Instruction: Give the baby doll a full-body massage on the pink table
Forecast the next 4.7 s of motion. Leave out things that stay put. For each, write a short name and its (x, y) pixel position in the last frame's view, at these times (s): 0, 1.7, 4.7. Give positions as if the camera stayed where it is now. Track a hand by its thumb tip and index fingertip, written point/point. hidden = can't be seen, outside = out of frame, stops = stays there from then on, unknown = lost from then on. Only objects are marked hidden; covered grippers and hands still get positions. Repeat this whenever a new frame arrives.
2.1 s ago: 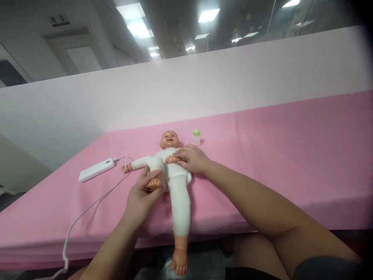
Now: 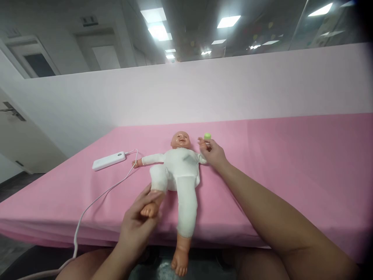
white power bank with cable: (109, 161) (101, 163) outside
left hand: (159, 210)/(158, 194) (122, 162)/(112, 160) unknown
right hand: (201, 147)/(202, 142) (220, 180)/(224, 174) (218, 183)/(219, 178)

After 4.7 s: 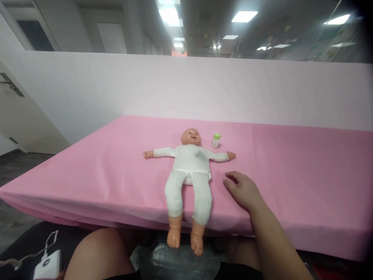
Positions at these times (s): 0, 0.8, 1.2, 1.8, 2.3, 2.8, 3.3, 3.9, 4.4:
right hand: (226, 179)/(226, 175) (226, 179)/(226, 174) (226, 179)/(226, 174) (223, 174)/(222, 173) (204, 259)/(207, 226) (188, 249)/(186, 228) (207, 230)/(216, 216) (199, 164)/(201, 156) (210, 204)/(213, 192)

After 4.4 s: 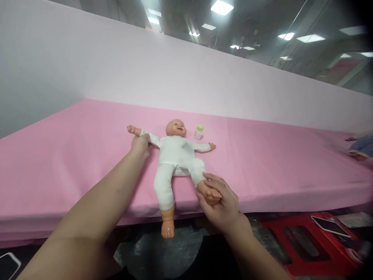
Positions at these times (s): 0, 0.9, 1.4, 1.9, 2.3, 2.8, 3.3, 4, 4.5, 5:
left hand: (150, 134)/(147, 132) (170, 149)/(175, 138) (164, 139)/(163, 134) (150, 135)/(145, 133) (169, 146)/(174, 135) (168, 144)/(170, 134) (151, 135)/(149, 135) (172, 148)/(175, 139) (164, 138)/(162, 136) (156, 137)/(152, 133)
right hand: (201, 193)/(204, 182) (186, 163)/(186, 155) (187, 167)/(190, 158) (197, 219)/(198, 210) (196, 181)/(199, 171) (187, 168)/(191, 160) (198, 212)/(201, 201) (181, 162)/(183, 154) (184, 166)/(188, 158) (201, 213)/(205, 202)

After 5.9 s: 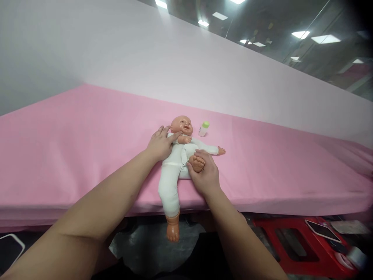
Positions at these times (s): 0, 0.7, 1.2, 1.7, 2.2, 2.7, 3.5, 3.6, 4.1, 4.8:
left hand: (170, 143)/(180, 133) (157, 135)/(154, 132) (167, 142)/(175, 131) (168, 142)/(176, 130) (158, 133)/(156, 132) (166, 134)/(166, 133) (165, 135)/(164, 134) (158, 135)/(157, 134) (163, 135)/(164, 133) (170, 145)/(179, 135)
right hand: (190, 163)/(193, 155) (203, 222)/(205, 213) (203, 191)/(209, 180) (188, 169)/(191, 157) (204, 211)/(207, 195) (203, 211)/(206, 194) (191, 177)/(195, 165) (196, 188)/(200, 175) (198, 219)/(198, 203) (186, 167)/(188, 155)

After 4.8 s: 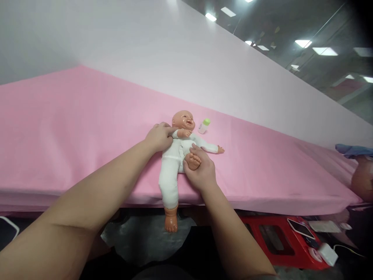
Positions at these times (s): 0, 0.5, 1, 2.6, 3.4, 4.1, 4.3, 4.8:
left hand: (170, 138)/(180, 129) (161, 125)/(160, 122) (158, 126)/(156, 119) unknown
right hand: (186, 161)/(189, 149) (192, 182)/(196, 167) (192, 209)/(195, 193) (197, 208)/(200, 191) (183, 164)/(183, 153) (194, 211)/(200, 196) (190, 214)/(198, 196) (200, 239)/(206, 205)

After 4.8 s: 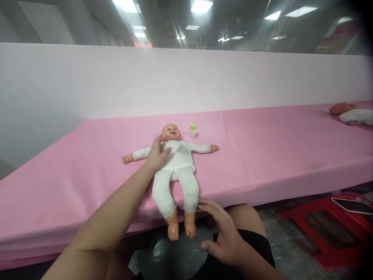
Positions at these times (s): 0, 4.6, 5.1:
baby doll in white outfit: (175, 157) (165, 147) (165, 146)
left hand: (169, 148)/(160, 135) (155, 147)/(155, 143) (166, 165)/(168, 143)

